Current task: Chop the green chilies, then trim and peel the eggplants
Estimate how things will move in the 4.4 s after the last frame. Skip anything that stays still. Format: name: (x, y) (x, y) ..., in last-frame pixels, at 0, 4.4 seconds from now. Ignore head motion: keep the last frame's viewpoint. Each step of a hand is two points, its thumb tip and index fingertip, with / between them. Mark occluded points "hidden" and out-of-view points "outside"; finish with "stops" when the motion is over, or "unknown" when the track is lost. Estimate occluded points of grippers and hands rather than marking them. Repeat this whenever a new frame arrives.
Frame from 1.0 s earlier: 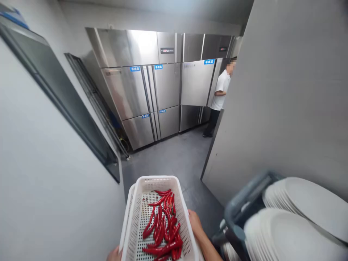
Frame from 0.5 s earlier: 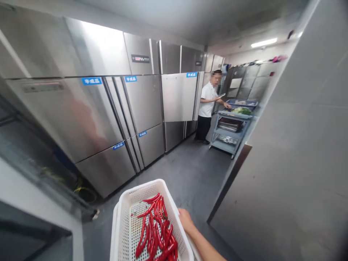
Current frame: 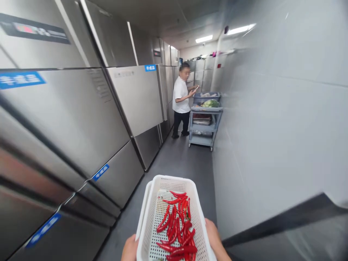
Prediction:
stacked white baskets with red chilies: (174, 223) (192, 85)
left hand: (145, 239)/(143, 244) (185, 84)/(185, 84)
right hand: (200, 222)/(197, 225) (191, 83)/(191, 84)

